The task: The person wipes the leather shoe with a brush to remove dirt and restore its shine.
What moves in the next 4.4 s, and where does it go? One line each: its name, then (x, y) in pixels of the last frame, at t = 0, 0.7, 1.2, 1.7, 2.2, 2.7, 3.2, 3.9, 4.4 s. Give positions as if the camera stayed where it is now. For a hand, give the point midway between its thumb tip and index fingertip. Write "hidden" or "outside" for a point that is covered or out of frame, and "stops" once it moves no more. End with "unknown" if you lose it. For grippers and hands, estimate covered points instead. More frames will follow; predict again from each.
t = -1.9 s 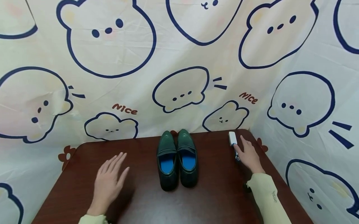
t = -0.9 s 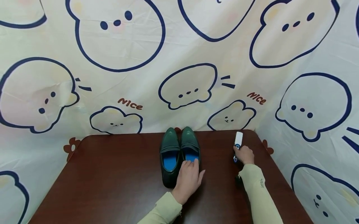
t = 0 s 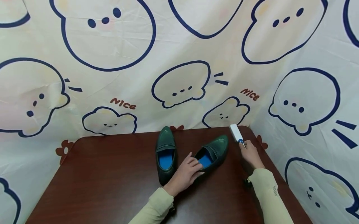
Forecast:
white and blue shoe brush: (239, 138) (242, 136) (229, 141) (221, 143) (200, 161) (202, 161) (219, 152) (201, 163) (211, 156)
left hand: (199, 172) (195, 160) (193, 153) (191, 154) (191, 158) stops
right hand: (238, 145) (240, 143) (230, 149) (221, 152) (202, 168) (204, 169) (220, 161) (204, 171) (213, 165)

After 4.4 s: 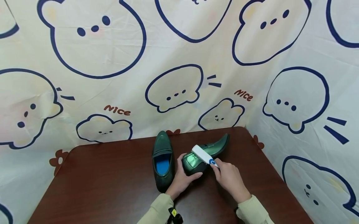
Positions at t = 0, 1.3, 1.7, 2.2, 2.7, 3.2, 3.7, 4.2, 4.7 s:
white and blue shoe brush: (207, 159) (213, 157) (219, 153) (211, 159) (226, 150) (210, 161) (228, 150) (210, 159) (224, 150)
right hand: (210, 168) (215, 166) (220, 162) (214, 168) (228, 158) (213, 169) (230, 158) (212, 168) (226, 158)

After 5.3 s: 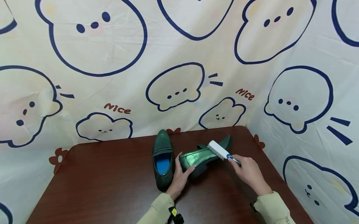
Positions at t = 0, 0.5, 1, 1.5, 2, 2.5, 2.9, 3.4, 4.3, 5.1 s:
white and blue shoe brush: (224, 153) (235, 146) (224, 154) (232, 148) (228, 154) (235, 148) (234, 147) (232, 149) (233, 148) (238, 139)
right hand: (227, 159) (237, 153) (226, 160) (235, 155) (231, 160) (238, 155) (237, 152) (234, 154) (235, 153) (240, 145)

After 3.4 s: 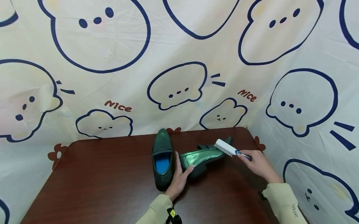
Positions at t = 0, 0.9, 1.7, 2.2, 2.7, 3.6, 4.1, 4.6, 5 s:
white and blue shoe brush: (232, 150) (234, 149) (239, 140) (232, 149) (239, 138) (230, 150) (231, 156) (241, 145) (232, 153)
right hand: (234, 155) (235, 154) (241, 146) (235, 153) (241, 144) (232, 158) (233, 164) (242, 153) (234, 158)

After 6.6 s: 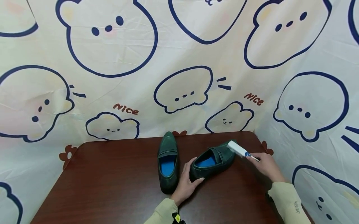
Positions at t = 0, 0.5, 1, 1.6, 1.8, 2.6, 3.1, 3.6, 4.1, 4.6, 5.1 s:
white and blue shoe brush: (243, 151) (240, 145) (232, 152) (240, 146) (232, 151) (240, 144) (234, 153) (241, 145) (236, 146) (228, 149) (242, 144)
right hand: (244, 157) (241, 152) (234, 157) (241, 152) (233, 156) (241, 149) (235, 158) (243, 149) (237, 151) (229, 153) (242, 150)

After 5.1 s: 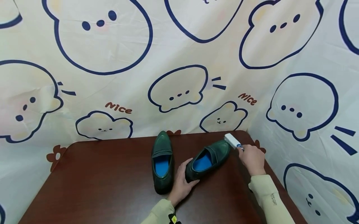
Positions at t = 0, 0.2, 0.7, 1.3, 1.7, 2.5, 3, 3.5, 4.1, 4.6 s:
green leather loafer: (209, 159) (209, 159) (208, 159) (208, 160) (207, 160) (208, 156) (210, 151) (214, 160) (215, 168) (216, 170)
white and blue shoe brush: (236, 143) (233, 142) (224, 147) (219, 147) (228, 145) (232, 142) (222, 140) (221, 146) (219, 150) (221, 152)
left hand: (192, 168) (193, 169) (192, 168) (192, 168) (192, 168) (193, 164) (190, 159) (192, 171) (188, 171) (194, 167)
right hand: (236, 149) (233, 149) (227, 152) (222, 152) (229, 151) (232, 148) (221, 147) (222, 151) (221, 158) (222, 161)

